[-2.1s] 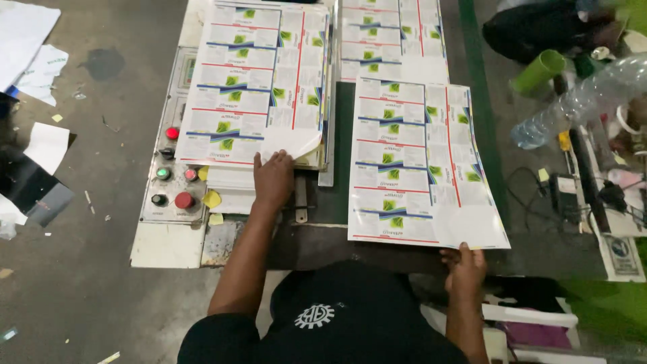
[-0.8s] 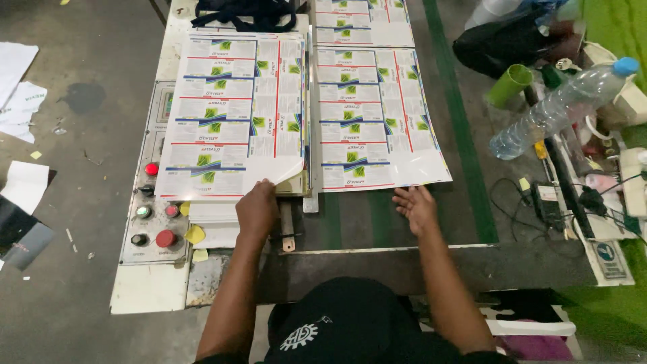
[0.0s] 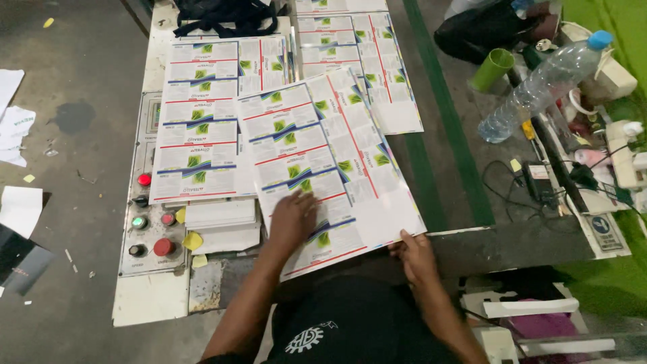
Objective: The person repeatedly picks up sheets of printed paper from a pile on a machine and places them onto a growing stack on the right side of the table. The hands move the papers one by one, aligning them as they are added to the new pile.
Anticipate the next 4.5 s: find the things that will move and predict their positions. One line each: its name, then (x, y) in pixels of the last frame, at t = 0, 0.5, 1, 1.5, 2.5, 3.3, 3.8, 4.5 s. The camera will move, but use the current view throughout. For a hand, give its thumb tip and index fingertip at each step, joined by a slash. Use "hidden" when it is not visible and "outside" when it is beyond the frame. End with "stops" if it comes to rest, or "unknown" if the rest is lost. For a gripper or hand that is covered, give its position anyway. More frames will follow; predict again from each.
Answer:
printed label sheet: (326, 168) (374, 170) (366, 163) (324, 61) stops
printed label sheet: (214, 113) (214, 113) (217, 118) (233, 144) (357, 175) (381, 177) (368, 166) (335, 33)
printed label sheet: hidden hidden hidden (220, 51) (220, 51) (222, 119) (217, 118) (248, 162)
left hand: (314, 211)/(316, 201) (278, 197)/(268, 178) (269, 195)/(269, 189) (284, 209)/(285, 209) (290, 201)/(265, 176) (275, 190)/(273, 187) (277, 191)/(275, 190) (335, 233)/(333, 230)
right hand: (402, 232)/(398, 229) (454, 242)/(451, 238) (441, 232)/(439, 228) (425, 229)/(424, 220) (452, 230)/(449, 225) (473, 245)/(471, 238) (453, 233)/(450, 226) (396, 246)/(391, 233)

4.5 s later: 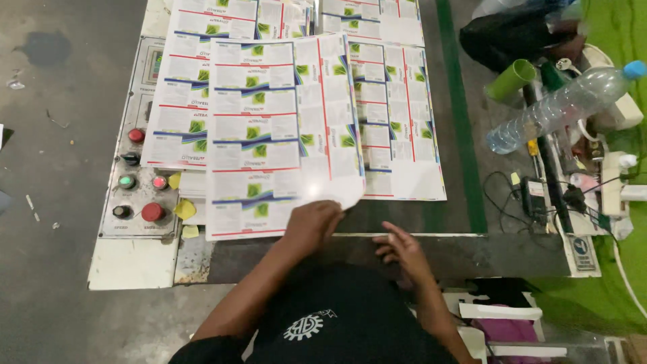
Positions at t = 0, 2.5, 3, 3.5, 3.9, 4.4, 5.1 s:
printed label sheet: (283, 133) (408, 121) (432, 73) stops
printed label sheet: (187, 81) (187, 81) (187, 81) (187, 81) (187, 81) (243, 86) (386, 145)
right hand: (392, 236)/(387, 223) (439, 197)/(437, 192) (430, 219)/(433, 208) (416, 225)/(415, 215) (401, 220)/(399, 210) (374, 213)/(369, 203) (421, 216)/(422, 210)

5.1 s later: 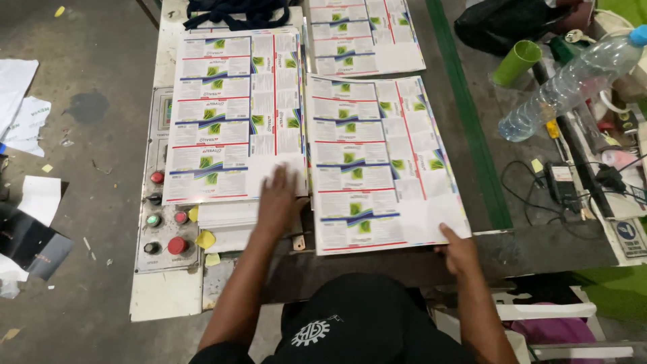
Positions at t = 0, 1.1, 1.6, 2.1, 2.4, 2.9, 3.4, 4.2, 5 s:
printed label sheet: (384, 162) (365, 44) (365, 44) (365, 44) (365, 44) (365, 44) (365, 44) (365, 44) hidden
printed label sheet: (239, 113) (238, 125) (313, 168) (395, 174) (408, 179) (386, 156) (354, 53) stops
printed label sheet: hidden hidden (216, 119) (216, 119) (239, 129) (250, 140) (250, 164) (370, 173) (402, 178)
printed label sheet: hidden hidden hidden hidden hidden (150, 138) (150, 138) (150, 138) (243, 131)
left hand: (307, 200)/(298, 176) (286, 196)/(285, 192) (369, 245)/(364, 236) (289, 209)/(272, 180) (272, 194)/(272, 191) (284, 198)/(281, 199) (341, 225)/(340, 217) (288, 213)/(262, 183) (279, 197)/(277, 199)
right hand: (441, 225)/(442, 219) (428, 175)/(426, 170) (386, 229)/(380, 229) (466, 239)/(464, 237) (475, 252)/(473, 248) (447, 224)/(444, 220) (415, 232)/(410, 223) (457, 227)/(458, 220) (476, 255)/(474, 249)

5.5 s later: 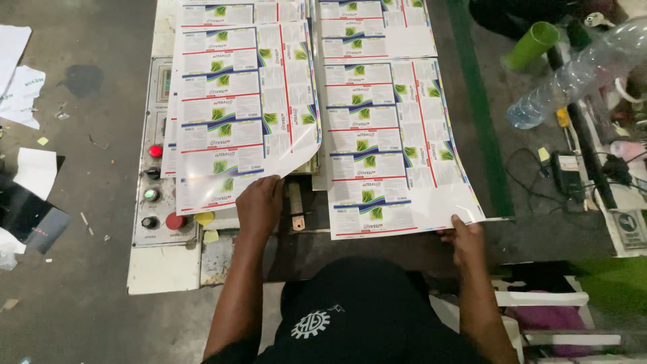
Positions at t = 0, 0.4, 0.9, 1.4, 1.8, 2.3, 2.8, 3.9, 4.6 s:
printed label sheet: (396, 147) (371, 33) (371, 33) (371, 33) (371, 33) (371, 33) (371, 33) (371, 33) hidden
printed label sheet: (248, 113) (246, 135) (322, 158) (402, 159) (410, 164) (411, 161) (398, 153) (358, 30) (358, 30)
printed label sheet: (238, 12) (238, 12) (238, 12) (238, 12) (220, 103) (246, 114) (240, 118) (321, 163) (396, 167)
printed label sheet: hidden hidden hidden hidden hidden hidden (238, 15) (238, 15) (232, 98)
left hand: (281, 181)/(277, 179) (291, 196)/(289, 190) (361, 226)/(358, 211) (290, 191)/(269, 163) (268, 165)/(268, 162) (285, 188)/(283, 188) (287, 189)/(287, 183) (333, 206)/(332, 196) (265, 173)/(263, 168)
right hand: (454, 216)/(454, 208) (436, 214)/(437, 204) (393, 217)/(392, 206) (455, 226)/(457, 218) (464, 236)/(467, 226) (463, 238)/(465, 228) (447, 226)/(448, 218) (412, 217)/(408, 212) (468, 235)/(465, 231)

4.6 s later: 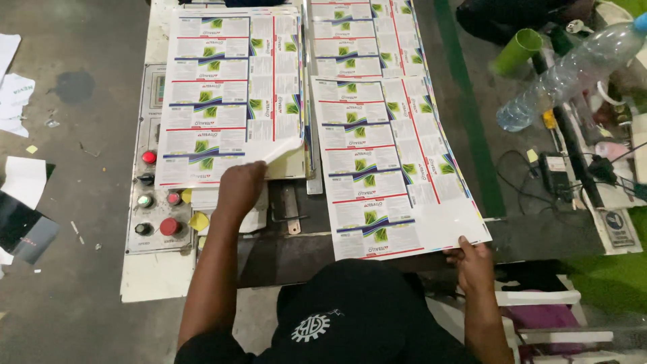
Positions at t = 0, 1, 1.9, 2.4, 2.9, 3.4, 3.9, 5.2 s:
printed label sheet: (394, 167) (391, 152) (357, 31) stops
printed label sheet: (235, 97) (244, 121) (319, 162) (401, 157) (407, 164) (400, 165) (386, 138) (376, 59)
printed label sheet: hidden (219, 94) (219, 94) (219, 94) (219, 94) (229, 104) (223, 107) (236, 60)
left hand: (264, 171)/(262, 167) (285, 186)/(283, 183) (372, 244)/(371, 227) (292, 193)/(277, 168) (282, 183)/(276, 163) (278, 173)/(278, 173) (281, 187)/(281, 183) (285, 181)/(284, 172)
right hand: (463, 238)/(460, 233) (449, 223)/(447, 218) (393, 228)/(390, 219) (451, 227)/(449, 221) (458, 234)/(457, 227) (454, 234)/(453, 228) (434, 201)/(430, 200) (420, 127)/(418, 124)

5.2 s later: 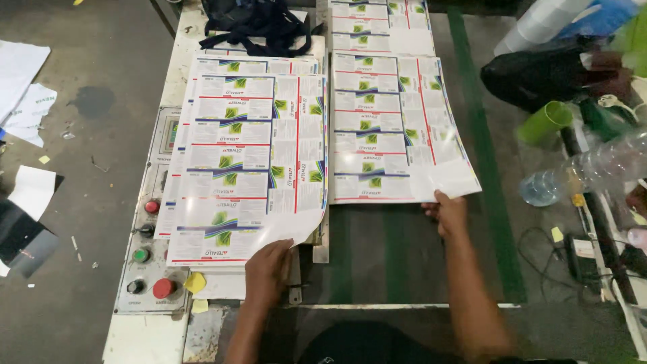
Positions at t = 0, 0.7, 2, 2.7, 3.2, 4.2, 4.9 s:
printed label sheet: (398, 129) (396, 88) (372, 59) (372, 59) (372, 59) hidden hidden
printed label sheet: (253, 164) (266, 169) (389, 204) (411, 155) (358, 159) stops
printed label sheet: (253, 66) (253, 66) (253, 66) (250, 150) (252, 170) (392, 198) (384, 169)
printed label sheet: hidden hidden hidden hidden (166, 160) (166, 160) (234, 149)
left hand: (291, 250)/(290, 241) (299, 242)/(297, 234) (287, 241)/(281, 217) (281, 244)/(282, 234) (325, 249)/(322, 241) (272, 235)/(264, 217) (259, 233)/(260, 229)
right hand: (437, 193)/(435, 188) (427, 140)/(426, 139) (462, 239)/(459, 232) (444, 197)/(444, 191) (401, 225)/(396, 215) (456, 269)/(457, 262) (441, 235)/(441, 229)

